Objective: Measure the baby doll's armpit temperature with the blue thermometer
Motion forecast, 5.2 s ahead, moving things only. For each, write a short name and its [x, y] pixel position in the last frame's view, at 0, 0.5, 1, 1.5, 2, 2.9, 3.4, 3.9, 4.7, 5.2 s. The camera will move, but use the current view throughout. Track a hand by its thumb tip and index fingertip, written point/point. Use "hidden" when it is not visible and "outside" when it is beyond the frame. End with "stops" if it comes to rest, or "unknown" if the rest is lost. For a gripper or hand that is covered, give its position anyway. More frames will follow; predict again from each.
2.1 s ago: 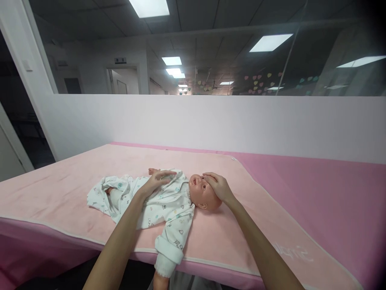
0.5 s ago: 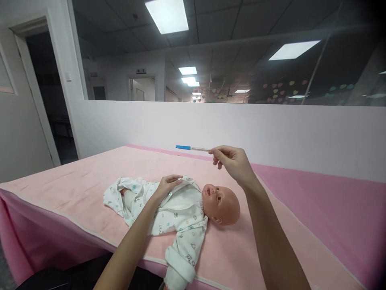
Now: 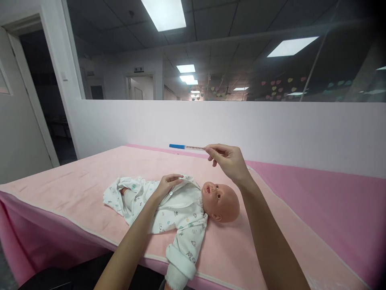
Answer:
blue-capped thermometer: [186, 147] [184, 147] [219, 222] hidden hidden hidden hidden hidden hidden hidden
white patterned baby onesie: [173, 209] [172, 209] [170, 211] [172, 210] [171, 210] [171, 212] [172, 213] [162, 203] stops
left hand: [182, 180]/[183, 177] [182, 180]/[183, 177] [185, 185]/[187, 184] [190, 195]/[191, 193] [188, 193]/[189, 192] [187, 201]/[189, 196] [188, 198]/[189, 195] [187, 201]/[191, 196] [184, 200]/[188, 198] [183, 201]/[186, 198]
right hand: [207, 148]/[204, 151] [206, 149]/[202, 152] [242, 229]/[237, 231] [207, 216]/[207, 224] [191, 209]/[185, 203] [189, 199]/[188, 200] [189, 200]/[187, 198] [190, 200]/[188, 199] [192, 199]/[190, 199] [190, 201]/[191, 202]

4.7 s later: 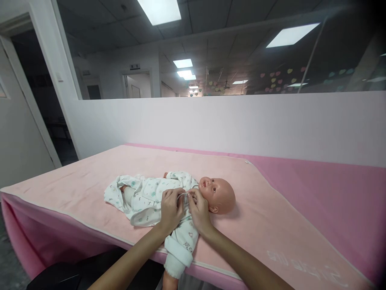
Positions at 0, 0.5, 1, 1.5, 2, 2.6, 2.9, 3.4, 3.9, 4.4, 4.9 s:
white patterned baby onesie: [159, 198] [159, 198] [158, 199] [158, 198] [152, 191] [151, 190] [150, 189] [146, 192] stops
left hand: [181, 195]/[185, 193] [181, 195]/[183, 193] [180, 194]/[182, 191] [178, 193]/[181, 188] [174, 201]/[178, 190] [167, 197]/[171, 190] [167, 197]/[172, 189] [167, 195]/[170, 190] stops
right hand: [188, 194]/[187, 194] [186, 195]/[188, 197] [188, 194]/[185, 193] [188, 193]/[184, 189] [182, 196]/[174, 185] [175, 196]/[172, 194] [173, 195]/[172, 194] [175, 193]/[172, 194] [175, 193]/[170, 192] stops

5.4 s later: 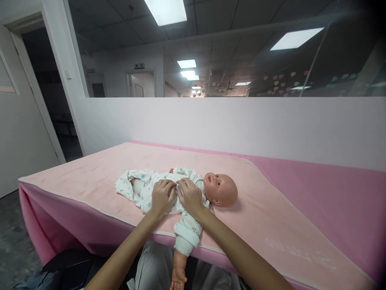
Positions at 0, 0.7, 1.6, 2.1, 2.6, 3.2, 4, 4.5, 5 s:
white patterned baby onesie: [154, 184] [165, 183] stops
left hand: [172, 185]/[176, 184] [162, 194]/[165, 190] [164, 194]/[167, 190] [164, 194]/[167, 190] [164, 193]/[166, 192] [163, 192]/[165, 191] [160, 192]/[162, 188] stops
right hand: [178, 187]/[176, 183] [167, 191]/[168, 190] stops

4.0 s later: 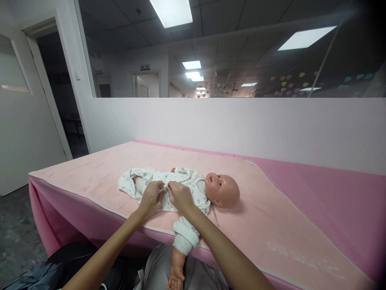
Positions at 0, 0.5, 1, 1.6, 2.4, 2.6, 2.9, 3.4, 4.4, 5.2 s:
blue-capped thermometer: hidden hidden hidden hidden hidden hidden hidden [218, 210] [213, 152] [217, 210]
white patterned baby onesie: [166, 180] [167, 180] [167, 181] [166, 180] [166, 179] [166, 180] [171, 192] [174, 192] stops
left hand: [162, 190]/[163, 186] [161, 191]/[163, 187] [160, 193]/[164, 189] [161, 191]/[164, 190] [161, 190]/[164, 190] [161, 191]/[165, 190] [157, 184]/[160, 180] [165, 179]/[168, 180] stops
right hand: [169, 187]/[170, 188] [169, 187]/[170, 189] [169, 187]/[170, 189] [169, 187]/[170, 189] [167, 190]/[168, 188] [169, 192]/[168, 189] [206, 208]/[204, 207] [231, 203]/[234, 215] [220, 154]/[234, 160] [226, 218]/[229, 228]

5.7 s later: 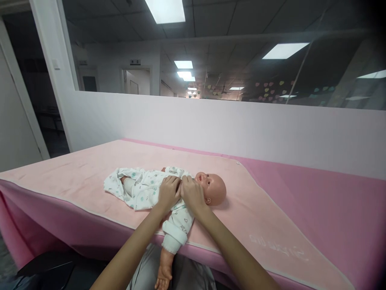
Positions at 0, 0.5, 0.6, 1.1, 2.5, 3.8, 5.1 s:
left hand: [182, 183]/[182, 184] [180, 182]/[183, 181] [180, 182]/[182, 181] [178, 181]/[181, 183] [178, 181]/[180, 182] [178, 180]/[181, 180] [168, 184]/[170, 185]
right hand: [187, 183]/[184, 184] [185, 185]/[182, 176] [184, 184]/[182, 176] [184, 184]/[180, 178] [183, 184]/[180, 175] [182, 181]/[182, 175] [175, 185]/[171, 184]

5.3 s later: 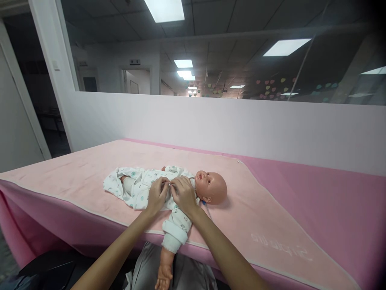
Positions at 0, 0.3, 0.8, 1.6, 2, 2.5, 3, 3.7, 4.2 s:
white patterned baby onesie: [156, 179] [156, 179] [156, 179] [161, 190] stops
left hand: [167, 182]/[170, 183] [167, 182]/[169, 184] [168, 183]/[170, 185] [155, 185]/[156, 186] [154, 185]/[156, 185] [155, 187]/[157, 183] [156, 185]/[157, 183] [155, 179]/[162, 173] [186, 184]/[186, 183]
right hand: [173, 185]/[170, 185] [171, 186]/[169, 185] [172, 185]/[172, 187] [173, 184]/[172, 187] [173, 184]/[173, 187] [173, 184]/[173, 187] [173, 184]/[173, 187] [189, 201]/[185, 194] [215, 224]/[216, 225]

